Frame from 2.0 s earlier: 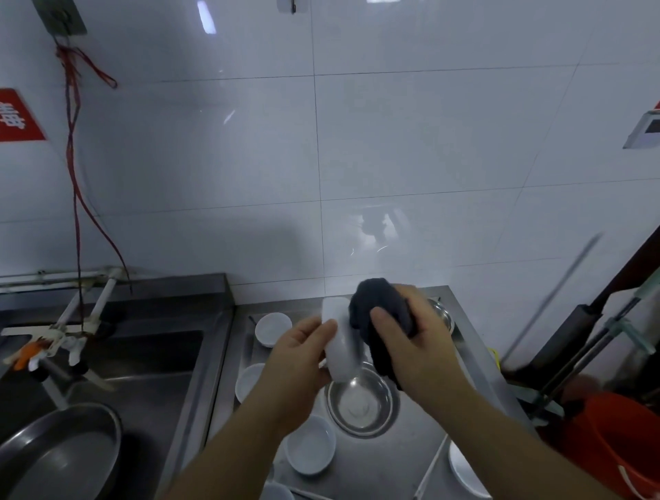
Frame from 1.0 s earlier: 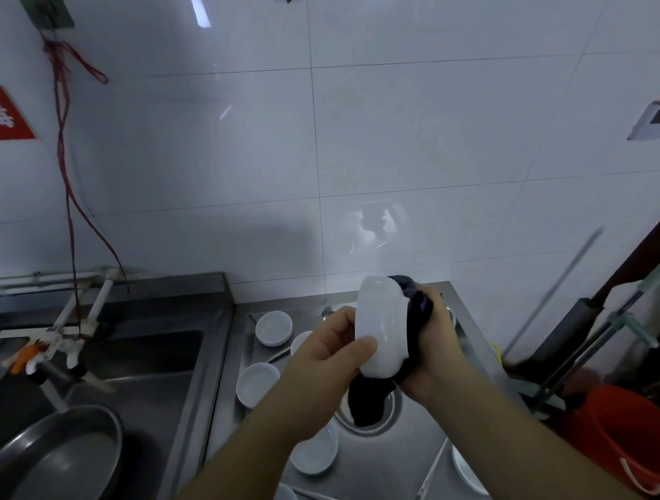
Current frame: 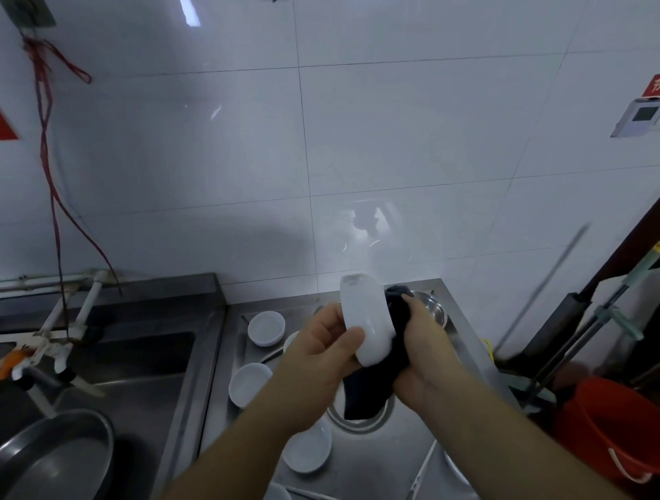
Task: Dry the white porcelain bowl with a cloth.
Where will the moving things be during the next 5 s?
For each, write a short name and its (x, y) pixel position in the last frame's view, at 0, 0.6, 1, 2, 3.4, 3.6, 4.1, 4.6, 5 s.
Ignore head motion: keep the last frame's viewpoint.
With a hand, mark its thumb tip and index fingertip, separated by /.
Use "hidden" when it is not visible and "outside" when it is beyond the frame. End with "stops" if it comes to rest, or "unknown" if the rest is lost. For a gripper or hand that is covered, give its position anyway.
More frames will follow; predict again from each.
dark cloth: (384, 366) (383, 345) (394, 303) (446, 392) (464, 361) (459, 369) (480, 378) (509, 393) (482, 394)
white porcelain bowl: (367, 319) (365, 307) (357, 296) (411, 358) (437, 355) stops
white porcelain bowl: (458, 469) (458, 469) (458, 469) (458, 469) (458, 469) (458, 469) (458, 469) (498, 396) (480, 363)
left hand: (362, 326)/(370, 306) (355, 314)/(365, 306) (366, 335)/(372, 345) (379, 364)/(387, 361) (414, 368)/(416, 365) (411, 370)/(412, 365) (427, 400)/(426, 397) (450, 458)/(444, 451) (420, 430)/(417, 431)
right hand: (390, 295)/(363, 302) (397, 300)/(392, 293) (385, 299)/(392, 290) (439, 351)/(435, 347) (460, 357)/(460, 352) (451, 360)/(451, 352) (478, 374)/(484, 370) (500, 397)/(508, 388) (482, 367)/(481, 366)

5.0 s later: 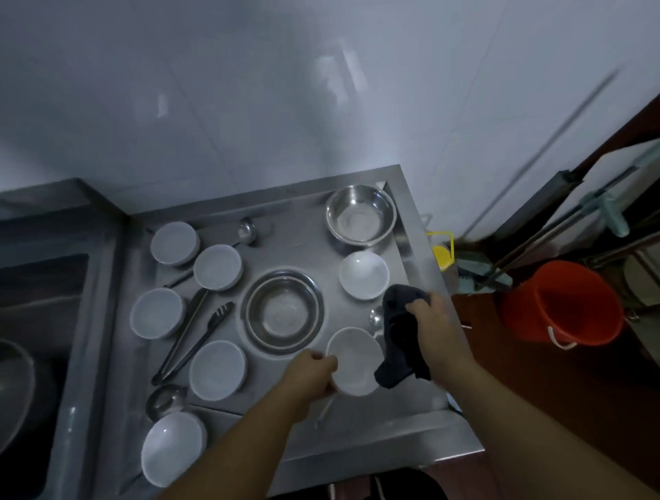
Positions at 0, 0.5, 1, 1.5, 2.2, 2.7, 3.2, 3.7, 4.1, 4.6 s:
dark cloth: (401, 336) (205, 295) (94, 337) (74, 317) outside (73, 372) (108, 425) (133, 420) (168, 408) (94, 340)
white porcelain bowl: (355, 361) (186, 312) (68, 367) outside outside outside outside (33, 349) (58, 323) (31, 355)
left hand: (333, 364)/(332, 363) (210, 321)/(224, 303) (30, 328)/(154, 295) outside/(75, 301) outside/(14, 312) outside/(37, 290) outside/(30, 293) (29, 313)/(127, 311) (35, 331)/(83, 305) (20, 321)/(73, 287)
right hand: (408, 304)/(408, 300) (205, 319)/(212, 268) (104, 341)/(56, 315) (105, 335)/(32, 302) outside (40, 346)/(37, 326) (75, 340)/(37, 359) (69, 264)/(87, 285) (165, 282)/(131, 302) (63, 263)/(87, 239)

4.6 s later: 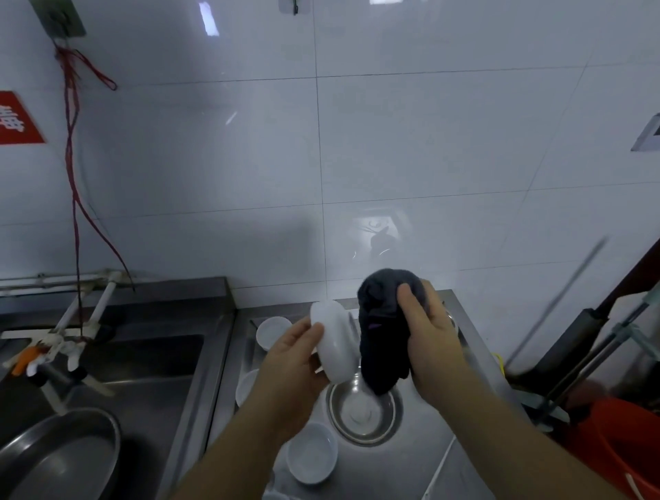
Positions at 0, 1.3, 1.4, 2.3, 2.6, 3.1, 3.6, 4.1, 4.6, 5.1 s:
dark cloth: (386, 328) (380, 321) (391, 327) (397, 376) (397, 335) (410, 354) (393, 363) (409, 390) (444, 407) (505, 354)
white porcelain bowl: (335, 340) (363, 352) (374, 350) (384, 349) (377, 355) (393, 351) (365, 325) (371, 341) (415, 356) (461, 332)
left hand: (320, 325)/(326, 318) (362, 345)/(380, 336) (371, 353)/(385, 354) (381, 366)/(396, 342) (373, 348)/(391, 339) (392, 355)/(400, 355) (382, 355)/(387, 370) (398, 377)/(405, 343) (377, 355)/(386, 350) (431, 331)/(432, 327)
right hand: (396, 285)/(387, 281) (375, 296)/(367, 289) (380, 289)/(364, 296) (394, 293)/(371, 316) (391, 289)/(375, 296) (411, 288)/(382, 306) (402, 314)/(386, 314) (394, 322)/(390, 328) (443, 340)/(435, 337) (485, 324)/(493, 321)

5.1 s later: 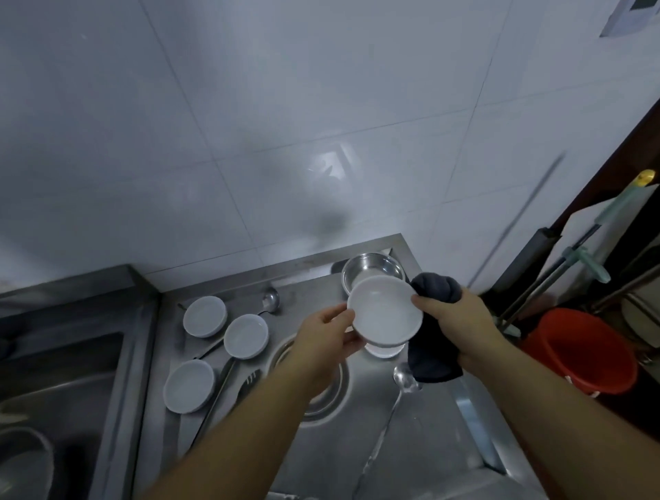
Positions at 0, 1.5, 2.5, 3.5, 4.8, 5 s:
dark cloth: (433, 332) (414, 318) (299, 416) (278, 435) (303, 339) (293, 323)
white porcelain bowl: (385, 310) (382, 329) (384, 339) stops
white porcelain bowl: (256, 453) (256, 453) (249, 442) (252, 422) (307, 358) (294, 339)
left hand: (351, 313)/(354, 307) (359, 330)/(355, 326) (236, 465)/(235, 453) (229, 426)/(231, 427) (274, 332)/(331, 322) (263, 316)/(309, 309)
right hand: (412, 298)/(422, 291) (407, 327)/(411, 313) (307, 427)/(303, 425) (272, 400)/(280, 401) (331, 351)/(308, 357) (316, 331)/(310, 343)

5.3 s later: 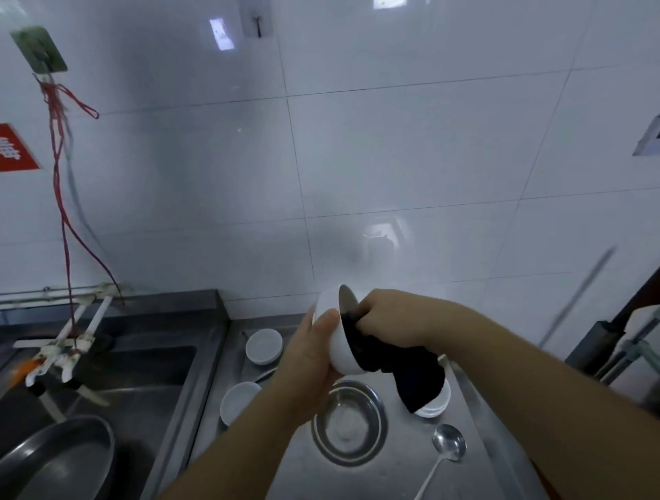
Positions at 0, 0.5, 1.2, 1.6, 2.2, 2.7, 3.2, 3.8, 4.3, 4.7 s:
dark cloth: (397, 363) (337, 347) (362, 359) (383, 373) (375, 368) (368, 372) (378, 330) (357, 289) (384, 326) (375, 320)
white porcelain bowl: (340, 330) (311, 340) (327, 338) (327, 327) (337, 329) (342, 307) (320, 312) (346, 337) (360, 327) (357, 331)
left hand: (342, 307)/(353, 311) (322, 326)/(355, 325) (337, 321)/(344, 313) (332, 307)/(335, 298) (351, 342)/(335, 284) (314, 318)/(333, 314) (310, 303)/(318, 291) (350, 327)/(361, 324) (365, 353)/(382, 333) (356, 343)/(367, 342)
right hand: (364, 327)/(357, 339) (332, 309)/(333, 324) (342, 308)/(329, 323) (340, 313)/(344, 327) (344, 294)/(330, 319) (375, 296)/(342, 311) (385, 288)/(373, 281) (344, 288)/(344, 278) (371, 284)/(346, 299) (359, 281)/(344, 290)

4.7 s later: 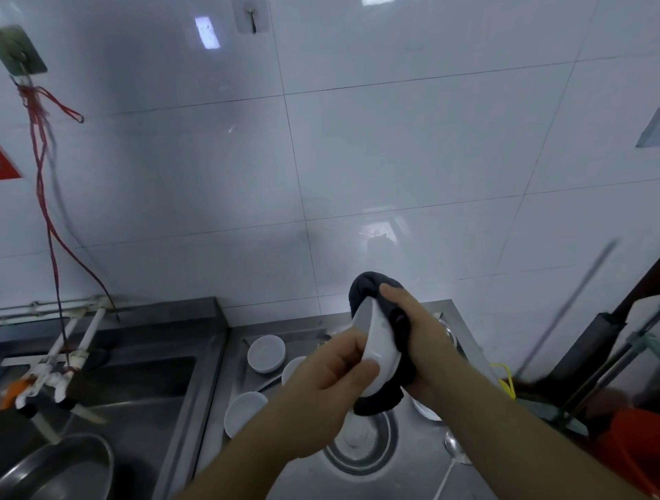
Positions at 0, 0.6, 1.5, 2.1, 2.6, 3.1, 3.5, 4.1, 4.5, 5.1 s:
dark cloth: (392, 332) (394, 338) (415, 368) (364, 390) (362, 447) (443, 432) (494, 376) (483, 379) (471, 381) (474, 376)
white porcelain bowl: (375, 346) (373, 347) (376, 367) (325, 353) (345, 383) (401, 383) (448, 360) (446, 373) (438, 380) (439, 380)
left hand: (374, 359)/(384, 356) (374, 360)/(380, 366) (381, 417)/(396, 411) (345, 391)/(357, 375) (309, 370)/(318, 355) (365, 366)/(375, 365) (419, 350)/(424, 350) (420, 364)/(422, 361) (414, 373)/(416, 371) (420, 371)/(420, 373)
right hand: (373, 291)/(356, 299) (387, 293)/(358, 300) (397, 308)/(380, 319) (351, 332)/(355, 332) (370, 370)/(364, 383) (429, 378)/(427, 384) (476, 353)/(480, 347) (471, 374)/(476, 361) (466, 384)/(466, 376) (466, 381)/(469, 375)

